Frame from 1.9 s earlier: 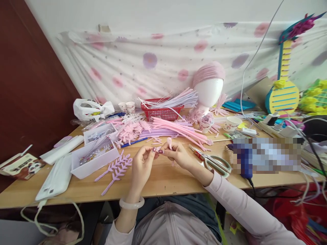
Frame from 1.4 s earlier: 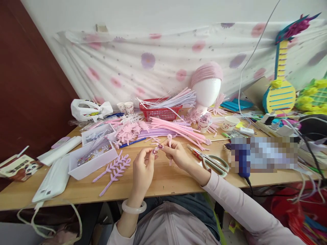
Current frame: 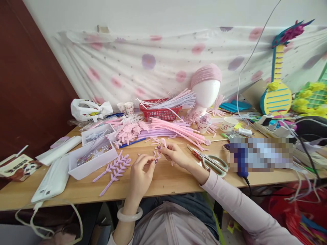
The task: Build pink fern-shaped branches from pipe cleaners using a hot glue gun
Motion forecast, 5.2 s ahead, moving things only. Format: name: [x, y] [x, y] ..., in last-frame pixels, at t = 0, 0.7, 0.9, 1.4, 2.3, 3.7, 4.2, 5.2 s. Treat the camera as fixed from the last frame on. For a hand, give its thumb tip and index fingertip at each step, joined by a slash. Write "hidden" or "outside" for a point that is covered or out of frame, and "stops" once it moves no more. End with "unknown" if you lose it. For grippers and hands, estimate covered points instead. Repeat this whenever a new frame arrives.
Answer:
pink looped pipe cleaner stem: [167, 150] [174, 143] [176, 142] [172, 146] [161, 152] [169, 142] [173, 139] [161, 152]
short V-shaped pink pipe cleaner piece: [157, 156] [152, 169] [152, 168] [154, 155] [158, 156] [146, 159] stops
left hand: [154, 161]/[157, 161] [136, 159]/[141, 156] [149, 168]/[153, 167] [152, 163]/[153, 165] [155, 158]/[156, 160] [134, 150]/[137, 151] [150, 143]/[152, 145] [144, 153]/[146, 154]
right hand: [158, 147]/[162, 154] [168, 137]/[176, 142] [169, 135]/[177, 141] [164, 140]/[171, 148] [157, 153]/[162, 160] [163, 141]/[166, 145] [170, 137]/[166, 136] [159, 159]/[162, 162]

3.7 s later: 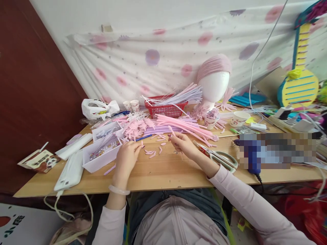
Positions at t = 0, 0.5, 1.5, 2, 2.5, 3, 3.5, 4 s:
pink looped pipe cleaner stem: [175, 138] [178, 136] [167, 148] [168, 143] [180, 141] [192, 152] [200, 160] [198, 162]
short straight pink pipe cleaner piece: hidden hidden [166, 159] [168, 166] stops
short V-shaped pink pipe cleaner piece: [152, 155] [152, 155] [152, 155] [159, 161] stops
short curved pink pipe cleaner piece: hidden hidden hidden hidden [149, 151] [149, 154] [171, 157] [171, 157]
left hand: [140, 147]/[143, 148] [156, 140]/[157, 141] [150, 150]/[152, 150] [153, 160]/[156, 160] [141, 159]/[144, 158] [148, 154]/[150, 154] [150, 150]/[154, 150] [168, 176]/[168, 163]
right hand: [168, 138]/[171, 142] [175, 133]/[172, 133] [165, 155]/[167, 158] [168, 147]/[165, 150] [173, 143]/[173, 146] [189, 145]/[186, 156] [195, 150]/[203, 166] [192, 153]/[200, 169]

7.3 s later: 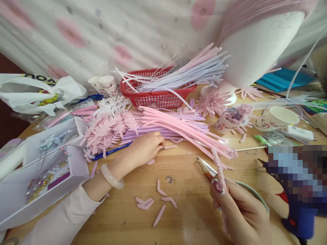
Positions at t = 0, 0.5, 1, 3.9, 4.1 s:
pink looped pipe cleaner stem: [222, 185] [216, 186] [211, 187] [126, 221] [129, 221]
short curved pink pipe cleaner piece: [160, 189] [160, 189] [167, 197] [167, 212] [167, 212]
left hand: [160, 144]/[162, 148] [149, 160]/[149, 162] [159, 192]/[164, 195] [123, 241]/[135, 232] outside/[134, 238]

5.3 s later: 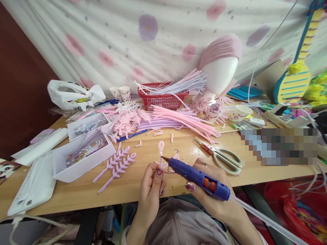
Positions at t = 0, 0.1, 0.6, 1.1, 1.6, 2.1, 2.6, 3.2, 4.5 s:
pink looped pipe cleaner stem: [161, 162] [161, 162] [157, 160] [154, 159] [152, 157] [152, 157] [156, 159] [148, 161] [159, 157]
blue hot glue gun: [198, 178] [198, 178] [259, 151] [259, 155] stops
short bent pink pipe cleaner piece: [187, 172] [187, 172] [187, 172] [187, 172] [193, 167] [177, 180] [168, 167] [167, 168] [162, 151]
left hand: [160, 168]/[163, 175] [160, 168]/[163, 175] [158, 166]/[160, 172] [156, 163]/[159, 171] [155, 162]/[157, 170] [159, 162]/[156, 171] [170, 167]/[165, 168] [159, 165]/[156, 171] [160, 164]/[161, 170]
right hand: [183, 182]/[195, 190] [183, 183]/[195, 190] [243, 143]/[240, 155] [250, 176]/[268, 189] [198, 168]/[196, 169] [177, 178]/[178, 187] [174, 162]/[173, 167] [178, 162]/[179, 170] [171, 149]/[171, 151]

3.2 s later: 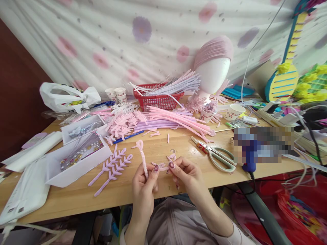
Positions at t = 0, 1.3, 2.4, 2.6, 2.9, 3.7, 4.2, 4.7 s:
pink looped pipe cleaner stem: [144, 162] [155, 158] [164, 165] [175, 175] [174, 170] [168, 164] stops
short bent pink pipe cleaner piece: [162, 168] [156, 152] [166, 158] [179, 168] [178, 165] [169, 160] stops
left hand: [155, 166]/[152, 172] [155, 164]/[157, 170] [161, 172]/[163, 181] [170, 183]/[171, 192] [169, 178]/[171, 186] [163, 175]/[165, 180] [163, 175]/[165, 180] [166, 177]/[167, 182]
right hand: [173, 162]/[175, 170] [166, 149]/[167, 151] [175, 165]/[168, 145] [197, 186]/[169, 156] [199, 182]/[171, 153] [184, 167]/[161, 146] [180, 165]/[163, 147] [183, 160]/[164, 149]

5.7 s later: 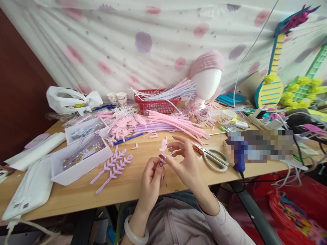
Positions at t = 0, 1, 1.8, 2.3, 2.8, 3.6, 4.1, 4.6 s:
pink looped pipe cleaner stem: [163, 152] [167, 153] [154, 151] [169, 160] [169, 159] [167, 156] [164, 154] [160, 152]
blue hot glue gun: [239, 152] [239, 152] [239, 150] [243, 153] [243, 153] [243, 153] [240, 151] [230, 170]
short bent pink pipe cleaner piece: [163, 149] [168, 147] [154, 143] [171, 154] [171, 153] [169, 149] [164, 147] [160, 145]
left hand: [162, 162]/[163, 165] [165, 165]/[167, 167] [156, 158]/[158, 164] [165, 166]/[167, 174] [164, 164]/[168, 171] [164, 164]/[166, 168] [165, 164]/[164, 167] [162, 162]/[162, 165]
right hand: [163, 154]/[173, 139] [163, 151]/[171, 139] [233, 156]/[246, 164] [181, 151]/[177, 152] [178, 152]/[178, 157] [204, 159]/[201, 169] [227, 151]/[232, 154] [213, 166]/[207, 166]

